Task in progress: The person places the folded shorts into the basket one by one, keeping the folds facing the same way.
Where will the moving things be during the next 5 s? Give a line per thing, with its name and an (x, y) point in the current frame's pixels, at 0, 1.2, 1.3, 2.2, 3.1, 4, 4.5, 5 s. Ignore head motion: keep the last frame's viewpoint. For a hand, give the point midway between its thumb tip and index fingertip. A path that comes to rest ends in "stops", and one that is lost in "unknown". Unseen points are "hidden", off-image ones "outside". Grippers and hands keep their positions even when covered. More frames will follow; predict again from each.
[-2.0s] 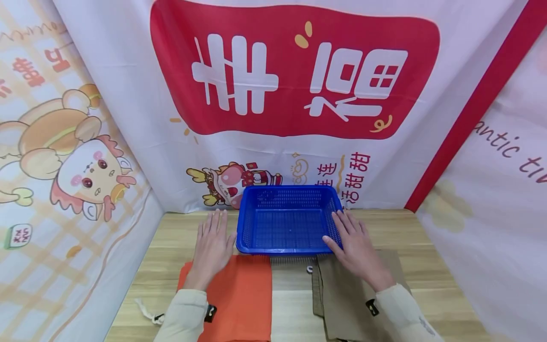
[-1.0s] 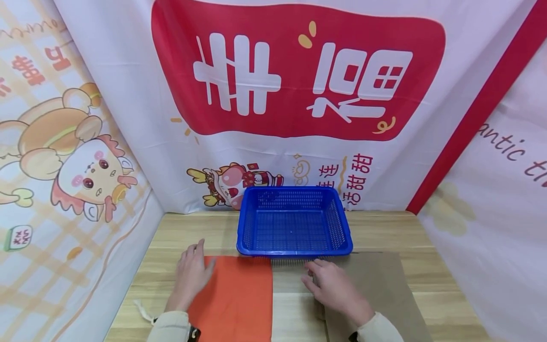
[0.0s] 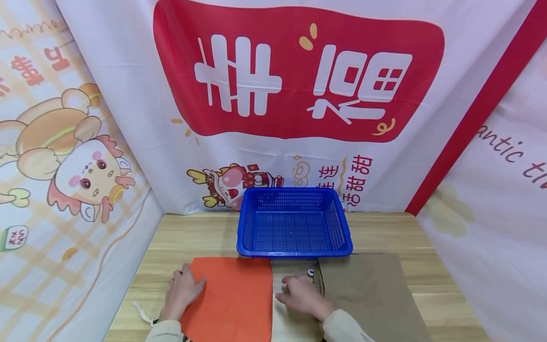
orange folded shorts: (228, 301) (226, 303) (227, 304) (237, 306) (252, 296) (282, 251) (292, 216) (304, 198)
left hand: (192, 270) (195, 284) (197, 285) (204, 289) (217, 273) (244, 228) (254, 195) (264, 180)
right hand: (276, 291) (256, 288) (256, 288) (263, 287) (281, 277) (316, 235) (329, 204) (339, 186)

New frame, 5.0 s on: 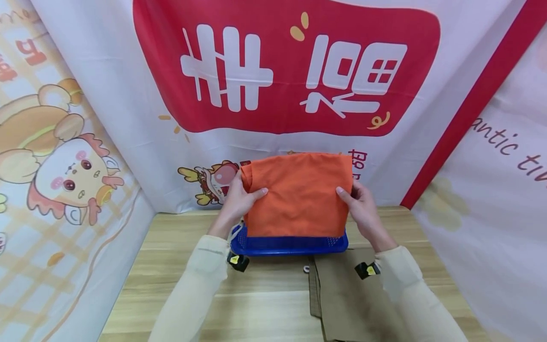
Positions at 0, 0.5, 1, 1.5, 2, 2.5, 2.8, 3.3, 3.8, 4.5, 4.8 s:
orange folded shorts: (297, 195) (309, 190) (310, 191) (300, 207) (292, 214) (291, 217) (289, 217) (288, 219) (286, 220) stops
left hand: (257, 177) (270, 171) (271, 175) (263, 190) (257, 200) (256, 208) (254, 210) (251, 215) (254, 217) (267, 225) unknown
right hand: (333, 182) (343, 178) (343, 181) (331, 195) (321, 202) (316, 209) (316, 211) (315, 212) (306, 216) (298, 227) (296, 229)

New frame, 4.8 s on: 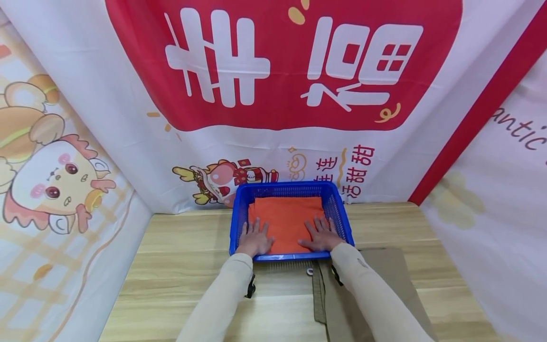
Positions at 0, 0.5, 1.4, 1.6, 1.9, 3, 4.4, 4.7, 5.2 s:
orange folded shorts: (286, 225) (291, 236) stops
right hand: (298, 230) (300, 229) (313, 238) (321, 242) (341, 255) (397, 276) (391, 283) stops

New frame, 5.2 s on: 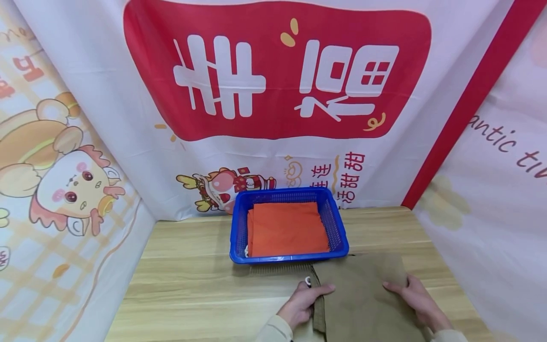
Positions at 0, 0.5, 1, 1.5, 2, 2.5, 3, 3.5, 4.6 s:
khaki folded shorts: (363, 301) (362, 301) (359, 301) (352, 296) (335, 277) (312, 234) (300, 207) (294, 210) (287, 219)
left hand: (326, 286) (325, 291) (319, 287) (312, 279) (294, 250) (272, 215) (258, 193) (255, 199) (256, 210)
right hand: (382, 280) (383, 281) (380, 278) (374, 269) (363, 252) (345, 219) (333, 193) (322, 195) (312, 208)

